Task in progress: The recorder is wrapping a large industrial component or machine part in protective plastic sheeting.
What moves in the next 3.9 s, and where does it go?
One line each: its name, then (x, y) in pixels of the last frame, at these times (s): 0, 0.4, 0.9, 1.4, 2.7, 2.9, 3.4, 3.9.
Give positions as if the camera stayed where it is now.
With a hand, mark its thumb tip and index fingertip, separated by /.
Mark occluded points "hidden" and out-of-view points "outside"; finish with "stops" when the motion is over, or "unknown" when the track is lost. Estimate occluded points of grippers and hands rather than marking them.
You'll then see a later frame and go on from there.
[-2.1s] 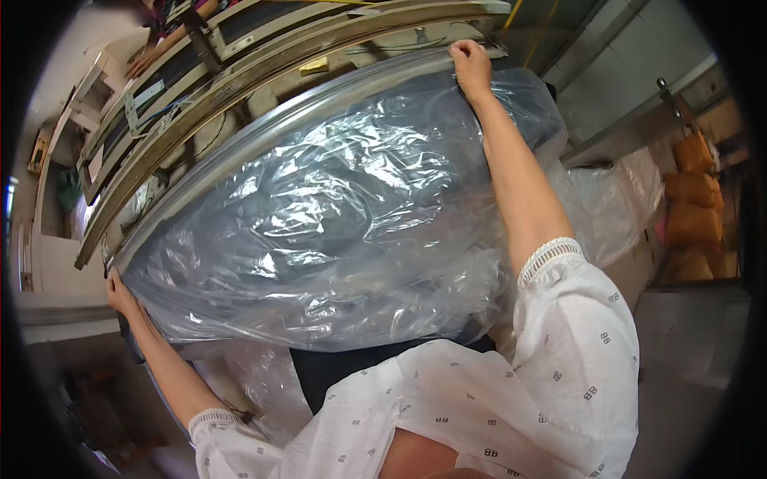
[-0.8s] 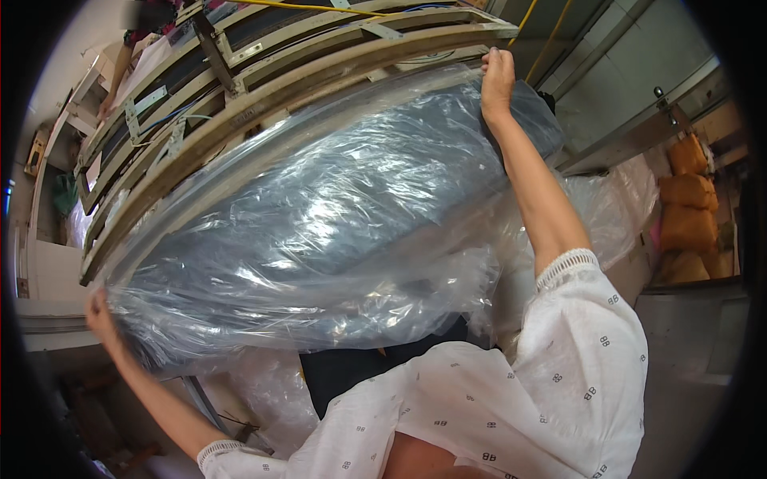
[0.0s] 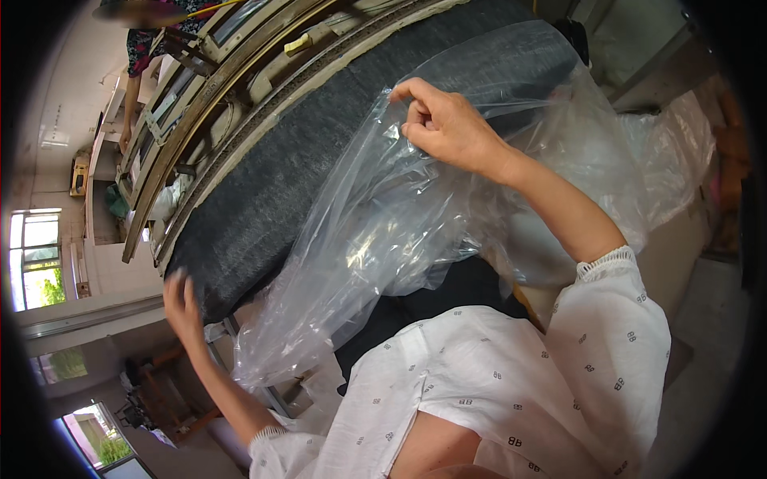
large clear plastic sheet: (401, 210) (443, 174) (419, 180) (380, 217) (399, 185) (356, 200) (308, 240) (286, 251)
left hand: (189, 283)/(184, 273) (393, 118)/(394, 94) (386, 135)/(381, 125) (265, 187)/(267, 172) (164, 304)/(163, 306) (166, 297)/(167, 297) (167, 269)/(171, 268) (164, 268)/(168, 270)
right hand: (415, 128)/(402, 104) (425, 151)/(404, 120) (442, 113)/(434, 117) (382, 174)/(393, 157) (516, 15)/(525, 4) (522, 6)/outside outside (187, 300)/(185, 283)

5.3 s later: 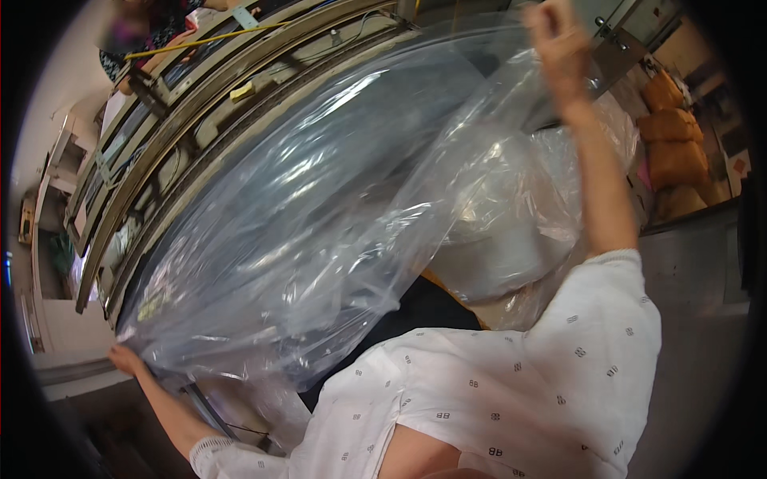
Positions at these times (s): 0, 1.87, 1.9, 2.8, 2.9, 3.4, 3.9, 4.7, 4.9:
large clear plastic sheet: (336, 216) (301, 266) (292, 261) (259, 244) (257, 244) (241, 252) (208, 284) (254, 274) (287, 248)
left hand: (113, 343)/(111, 347) (146, 437)/(143, 432) (138, 430)/(135, 423) (112, 290)/(113, 298) (111, 293)/(112, 302) (106, 320)/(110, 318) (100, 357)/(108, 354) (103, 388)/(102, 394) (133, 298)/(125, 285)
right hand: (528, 23)/(539, 27) (350, 96)/(350, 92) (350, 74)/(347, 72) (402, 28)/(408, 26) (406, 23)/(415, 22) (412, 14)/(419, 25) (420, 47)/(425, 39) (369, 129)/(356, 101) (350, 134)/(345, 103)

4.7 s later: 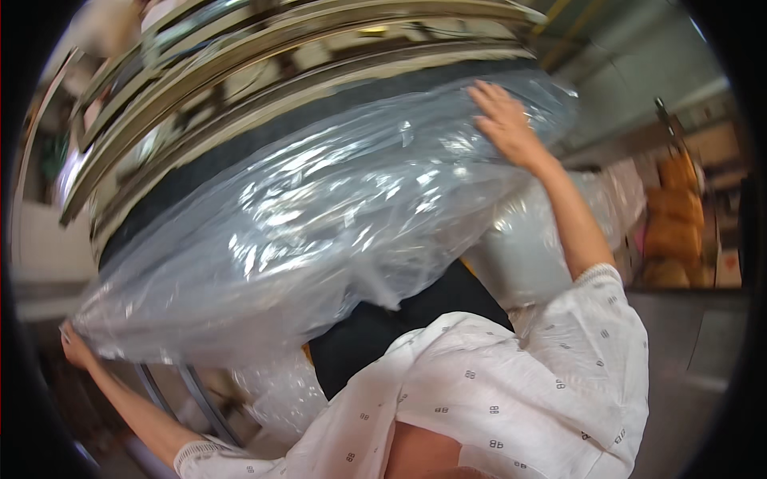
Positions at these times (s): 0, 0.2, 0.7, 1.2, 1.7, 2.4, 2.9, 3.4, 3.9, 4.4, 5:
large clear plastic sheet: (324, 228) (345, 211) (373, 203) (363, 216) (374, 244) (325, 191) (335, 195) (318, 192) (337, 192) (301, 187) (289, 203)
left hand: (68, 324)/(66, 330) (142, 220)/(133, 201) (226, 194)/(221, 201) (144, 310)/(142, 319) (199, 356)/(195, 353) (124, 186)/(121, 185) (122, 194)/(122, 207) (101, 241)/(107, 242) (456, 285)/(457, 246) (127, 369)/(117, 351) (193, 224)/(199, 148)
right hand: (482, 123)/(478, 92) (468, 120)/(470, 89) (523, 90)/(538, 79) (512, 112)/(514, 95) (495, 81)/(495, 74) (473, 41)/(475, 41) (489, 39)/(501, 42) (469, 68)/(478, 68) (514, 77)/(506, 67) (526, 115)/(516, 121) (479, 234)/(472, 227)

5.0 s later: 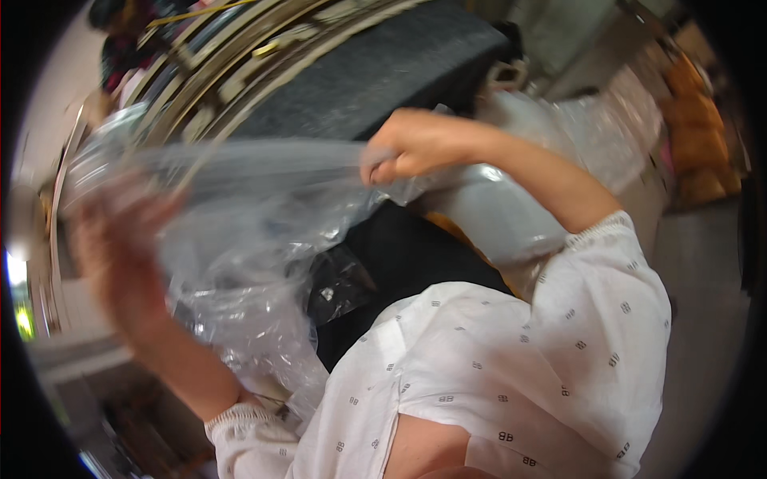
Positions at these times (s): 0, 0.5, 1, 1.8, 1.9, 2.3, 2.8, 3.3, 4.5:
large clear plastic sheet: (258, 210) (367, 167) (312, 146) (328, 178) (330, 177) (363, 117) (380, 99) stops
large clear plastic sheet: hidden hidden hidden hidden hidden hidden (508, 165) (517, 174) (420, 161)
left hand: (110, 220)/(112, 194) (113, 277)/(121, 275) (134, 346)/(135, 348) (209, 269)/(163, 233) (206, 268)/(163, 232) (172, 230)/(160, 218) (165, 229)/(153, 225) (167, 226)/(156, 221) (183, 125)/(192, 108)
right hand: (389, 182)/(384, 177) (538, 56)/(534, 53) (421, 40)/(433, 15) (461, 22)/(456, 4) (460, 19)/(455, 4) (530, 51)/(526, 54) (495, 157)/(509, 159) (553, 166)/(550, 164) (499, 220)/(476, 214)

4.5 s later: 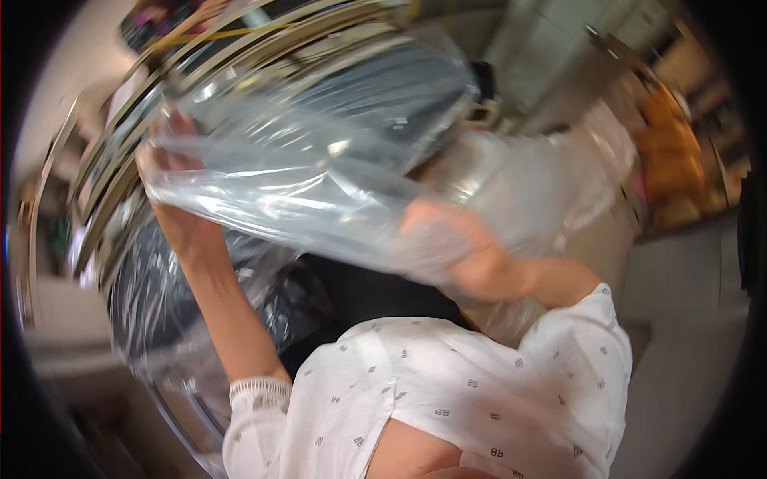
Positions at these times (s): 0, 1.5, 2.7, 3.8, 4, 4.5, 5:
large clear plastic sheet: (360, 204) (237, 319) (213, 316) (293, 287) (302, 250) (313, 205) (316, 231)
left hand: (167, 153)/(175, 139) (146, 245)/(147, 243) (120, 342)/(121, 345) (116, 325)/(114, 330) (114, 329)/(113, 334) (108, 364)/(110, 367) (95, 390)/(99, 392)
right hand: (428, 256)/(406, 250) (221, 281)/(191, 259) (281, 143)/(294, 141) (461, 202)/(465, 198) (510, 119)/(510, 116) (419, 65)/(423, 50) (379, 121)/(366, 101)

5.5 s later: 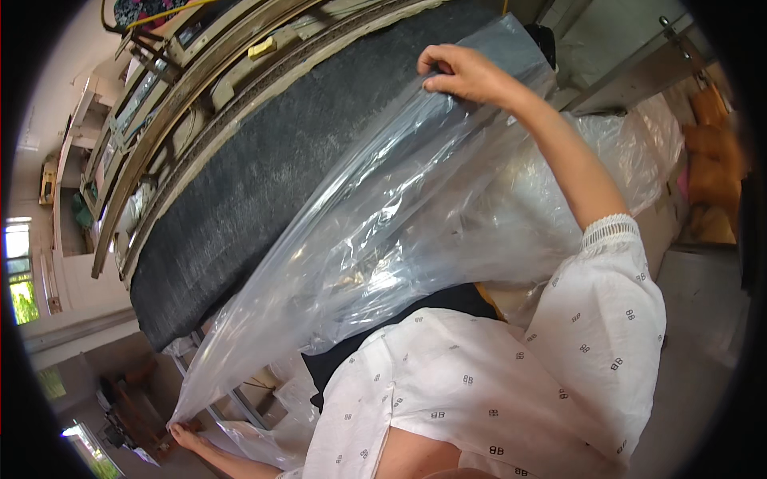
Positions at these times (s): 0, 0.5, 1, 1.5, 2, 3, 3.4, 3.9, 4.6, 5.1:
large clear plastic sheet: (378, 234) (266, 223) (282, 206) (255, 208) (265, 208) (387, 197) (360, 214) (297, 194) (281, 192) (263, 214)
left hand: (169, 421)/(169, 417) (123, 292)/(126, 293) (127, 257)/(128, 260) (117, 276)/(123, 275) (122, 293)/(122, 289) (181, 323)/(171, 318) (187, 335)/(189, 331) (141, 237)/(145, 234) (140, 232)/(143, 244) (125, 260)/(129, 258)
right hand: (432, 83)/(436, 72) outside outside outside outside (470, 52)/(472, 41) (459, 19)/(458, 20) outside outside (405, 31)/(413, 28)

